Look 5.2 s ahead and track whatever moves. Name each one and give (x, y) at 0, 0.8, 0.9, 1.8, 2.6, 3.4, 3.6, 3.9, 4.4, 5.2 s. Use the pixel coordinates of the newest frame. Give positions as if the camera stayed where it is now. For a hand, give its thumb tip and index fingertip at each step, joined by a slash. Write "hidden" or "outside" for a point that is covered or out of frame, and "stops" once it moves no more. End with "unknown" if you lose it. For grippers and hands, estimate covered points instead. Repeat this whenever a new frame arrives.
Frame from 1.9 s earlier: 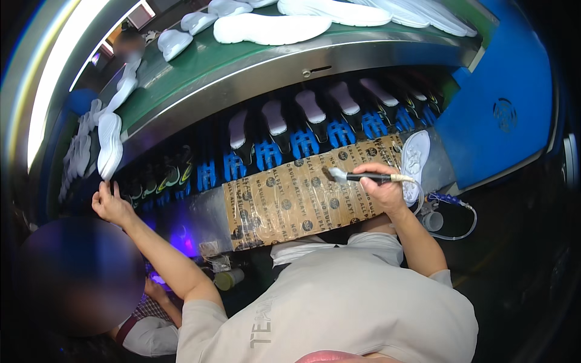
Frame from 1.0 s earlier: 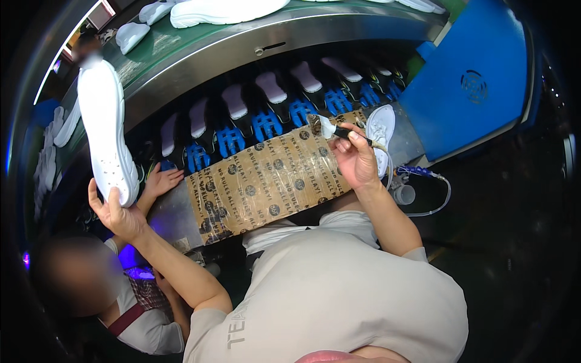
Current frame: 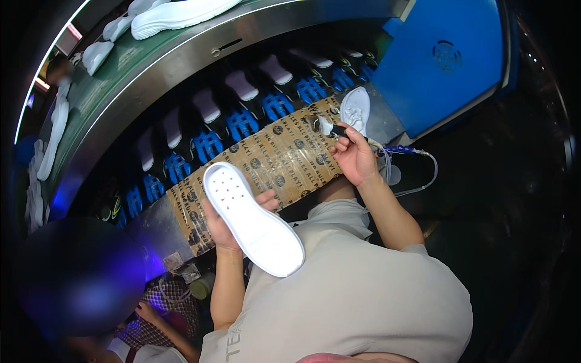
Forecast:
glue brush with hose: (341, 132) (240, 188) (244, 178) (250, 215) (263, 192) (209, 120) (243, 108) (239, 183) (219, 136) (210, 130)
white shoe sole: (252, 221) (235, 199) (226, 199) (192, 173) (196, 202) (225, 208) (218, 204) (210, 200) (216, 200) (222, 212)
left hand: (202, 197)/(248, 175) (190, 179)/(213, 156) (183, 178)/(205, 154) (164, 128)/(207, 128) (188, 143)/(205, 161) (206, 165)/(229, 172) (190, 167)/(224, 170) (175, 166)/(212, 159) (181, 169)/(221, 165) (188, 172)/(236, 173)
right hand: (349, 129)/(338, 124) (234, 197)/(220, 189) (236, 200)/(222, 191) (250, 231)/(231, 230) (258, 209)/(235, 207) (199, 121)/(191, 104) (232, 110)/(224, 87) (231, 189)/(218, 173) (209, 164)/(197, 131) (203, 189)/(188, 123)

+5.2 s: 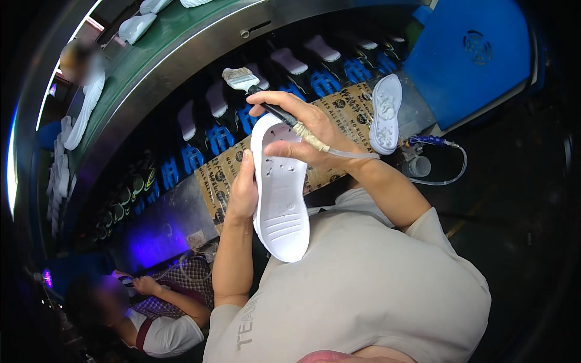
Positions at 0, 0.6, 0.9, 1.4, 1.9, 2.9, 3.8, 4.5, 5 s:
glue brush with hose: (275, 111) (318, 71) (344, 85) (348, 96) (317, 123) (265, 155) (249, 187) (258, 182) (280, 164)
white shoe sole: (281, 188) (214, 152) (128, 46) stops
white shoe sole: (85, 111) (85, 111) (85, 111) (85, 111) (86, 112) (258, 194) (212, 173) (228, 160) (224, 173)
left hand: (243, 150)/(288, 154) (171, 120)/(227, 96) (97, 69)/(94, 79) (111, 54)/(92, 61) (96, 126)/(83, 139) (218, 179)/(246, 158) (175, 165)/(200, 135) (214, 112)/(234, 130) (225, 122)/(233, 145)
right hand: (265, 165)/(253, 103) (297, 122)/(309, 58) (335, 108)/(335, 71) (342, 109)/(339, 83) (320, 129)/(310, 112) (256, 164)/(246, 151) (242, 196)/(229, 186) (258, 200)/(236, 195) (275, 177)/(252, 173)

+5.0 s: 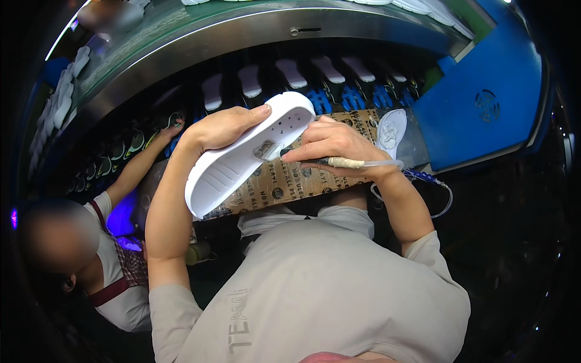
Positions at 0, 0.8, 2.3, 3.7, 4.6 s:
glue brush with hose: (313, 160) (344, 149) (282, 155) (280, 179) (319, 159)
white shoe sole: (249, 154) (137, 0) hidden hidden hidden
white shoe sole: hidden hidden (260, 194) (244, 135) (235, 168)
left hand: (271, 107)/(261, 131) outside (223, 159)/(253, 145) (218, 85)/(258, 90) (258, 116)/(256, 136)
right hand: (304, 170)/(287, 161) (331, 162)/(324, 143) (270, 159)/(265, 146) (277, 203)/(262, 193) (308, 169)/(289, 159)

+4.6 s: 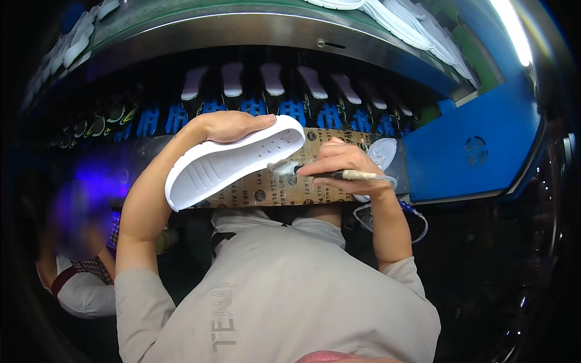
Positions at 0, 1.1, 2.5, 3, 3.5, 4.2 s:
glue brush with hose: (325, 172) (327, 177) (270, 170) (277, 187) (284, 174) (311, 162)
white shoe sole: (236, 162) outside stops
white shoe sole: hidden (86, 35) (242, 154) (221, 114) (267, 132) (244, 148)
left hand: (276, 118)/(263, 136) (72, 57)/(66, 63) (213, 125)/(249, 117) (180, 87)/(238, 79) (294, 91)/(283, 114) (281, 107)/(266, 123)
right hand: (311, 179)/(298, 166) (316, 182)/(312, 167) (253, 180)/(247, 167) (262, 208)/(254, 195) (273, 191)/(259, 178) (301, 180)/(288, 165)

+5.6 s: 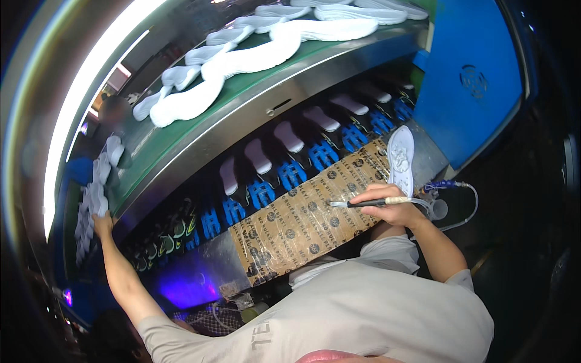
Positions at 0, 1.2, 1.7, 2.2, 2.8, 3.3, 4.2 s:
glue brush with hose: (370, 202) (344, 205) (312, 215) (311, 228) (335, 234) (325, 241) (335, 218)
white shoe sole: (98, 198) (319, 252) (311, 229) (284, 210) (269, 206) (291, 187) (293, 223)
left hand: (112, 204)/(98, 207) (272, 223)/(306, 210) (277, 217)/(297, 200) (254, 203)/(278, 186) (224, 194)/(263, 169) (261, 153)/(296, 154) (290, 181)/(296, 193)
right hand: (364, 213)/(355, 201) (339, 210)/(330, 204) (306, 224)/(297, 214) (305, 233)/(291, 223) (326, 257)/(315, 249) (325, 257)/(310, 254) (336, 237)/(316, 236)

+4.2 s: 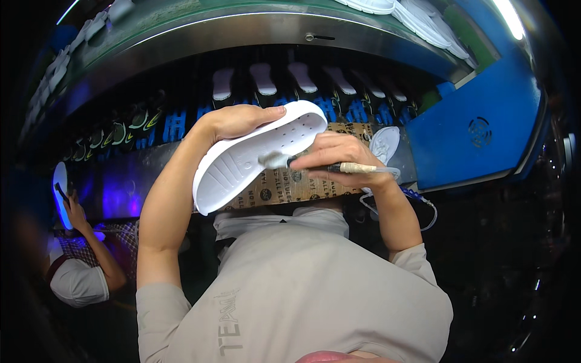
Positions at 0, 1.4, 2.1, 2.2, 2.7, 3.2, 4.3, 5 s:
glue brush with hose: (320, 165) (322, 148) (316, 155) (325, 152) (296, 152) (261, 151) (258, 190) (282, 170)
white shoe sole: (259, 156) outside outside outside outside outside outside hidden
white shoe sole: hidden hidden (115, 25) (106, 37) (242, 197) (237, 176) (232, 113) (237, 155)
left hand: (285, 109)/(275, 128) outside (97, 48)/(82, 52) (72, 69)/(70, 68) (206, 157)/(245, 148) (206, 144)/(234, 131) (209, 66)/(253, 79) (270, 110)/(262, 128)
right hand: (309, 186)/(293, 175) (313, 156)/(309, 141) (305, 161)/(301, 148) (312, 155)/(309, 144) (289, 158)/(283, 148) (247, 165)/(239, 153) (255, 205)/(240, 196) (279, 186)/(259, 175)

